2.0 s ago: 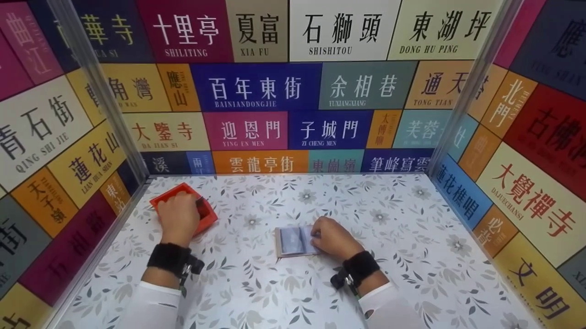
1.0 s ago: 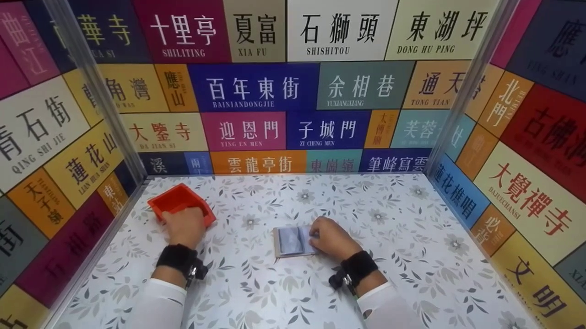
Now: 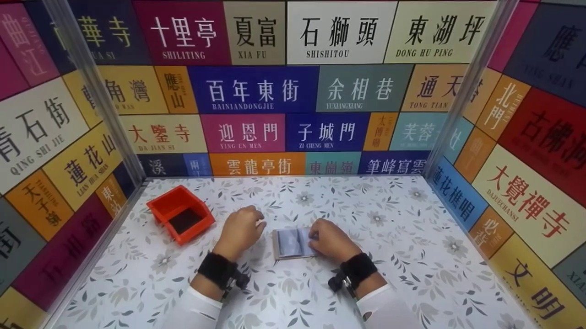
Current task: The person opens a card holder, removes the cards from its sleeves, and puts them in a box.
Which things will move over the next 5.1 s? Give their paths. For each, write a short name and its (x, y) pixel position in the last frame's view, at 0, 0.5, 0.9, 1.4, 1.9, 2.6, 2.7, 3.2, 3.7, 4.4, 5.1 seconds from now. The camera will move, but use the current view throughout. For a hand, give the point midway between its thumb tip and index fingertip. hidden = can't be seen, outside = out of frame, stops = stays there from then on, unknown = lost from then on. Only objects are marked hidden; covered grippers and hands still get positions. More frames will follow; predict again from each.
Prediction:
left hand: (270, 217) (292, 235) (288, 246) stops
right hand: (315, 237) (315, 237) (316, 237) (315, 236) (315, 237) (315, 236) (316, 236) (313, 232) (299, 243) (308, 240) (322, 226)

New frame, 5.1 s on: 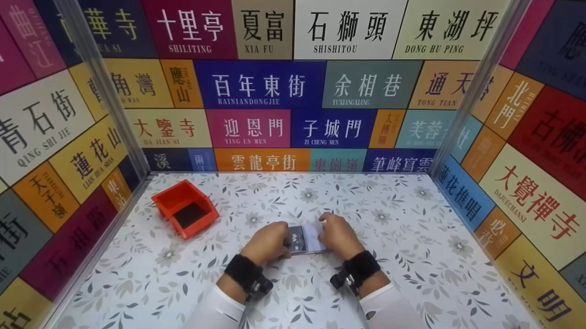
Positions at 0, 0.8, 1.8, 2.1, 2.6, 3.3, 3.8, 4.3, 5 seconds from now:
black card with white print: (296, 239) (295, 239) (298, 237) (298, 235) (300, 235) (308, 232) (310, 222) (309, 212) (300, 219)
left hand: (295, 246) (295, 245) (297, 241) (298, 240) (296, 241) (296, 243) (296, 241) (298, 221) (301, 212)
right hand: (327, 223) (316, 232) (312, 223) (310, 221) (308, 221) (316, 226) (319, 216) (319, 210) (308, 216)

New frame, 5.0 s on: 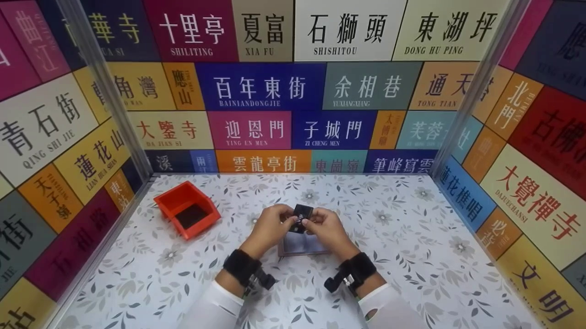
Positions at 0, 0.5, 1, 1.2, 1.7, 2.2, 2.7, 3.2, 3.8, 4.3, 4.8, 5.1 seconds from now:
black card with white print: (300, 219) (291, 218) (275, 214) (263, 211) (235, 210) (208, 209) hidden hidden (191, 216) stops
left hand: (302, 213) (293, 212) (279, 211) (268, 209) (221, 203) (203, 209) (209, 214) (216, 212) (260, 207) (291, 223) (294, 238) (293, 243)
right hand: (309, 216) (315, 221) (322, 235) stops

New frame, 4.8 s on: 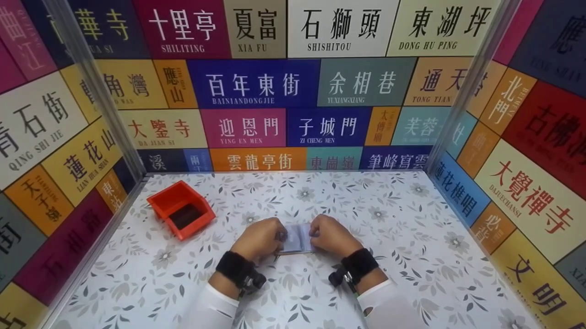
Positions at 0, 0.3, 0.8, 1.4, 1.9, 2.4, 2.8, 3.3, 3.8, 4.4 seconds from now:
right hand: (318, 233) (318, 233) (318, 233) (318, 233) (315, 229) (303, 237) (310, 229) (323, 223) (316, 230) (316, 230)

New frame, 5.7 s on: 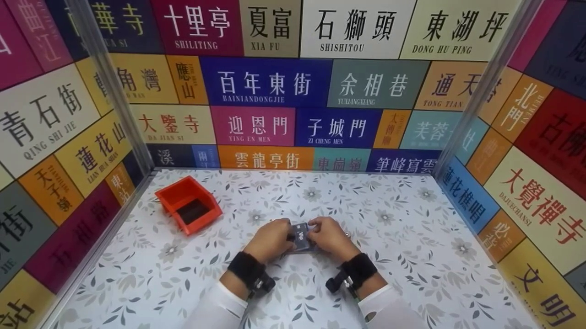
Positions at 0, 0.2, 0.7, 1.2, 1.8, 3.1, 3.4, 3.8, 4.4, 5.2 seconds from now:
black card with white print: (300, 236) (300, 235) (301, 234) (304, 234) (306, 232) (303, 217) (304, 218) (304, 218) (297, 216) (275, 206)
left hand: (297, 241) (297, 240) (297, 239) (297, 242) (296, 241) (302, 211) (305, 213) (304, 215) (300, 212) (277, 203)
right hand: (314, 225) (314, 226) (314, 224) (310, 227) (314, 227) (312, 217) (310, 216) (309, 219) (323, 226) (325, 230)

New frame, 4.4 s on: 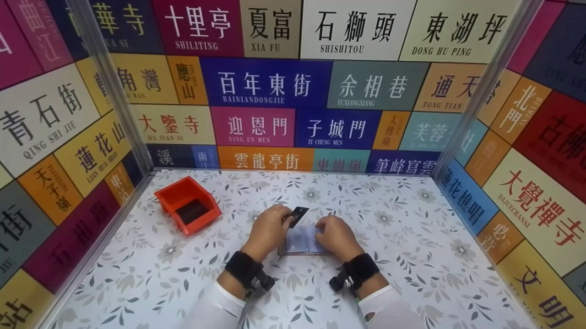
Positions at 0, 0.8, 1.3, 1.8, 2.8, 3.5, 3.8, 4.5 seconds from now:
black card with white print: (297, 217) (274, 207) (228, 196) (201, 195) (210, 207) (192, 212) stops
left hand: (299, 213) (276, 204) (226, 195) (199, 193) (215, 212) (249, 202) (275, 213) (298, 230)

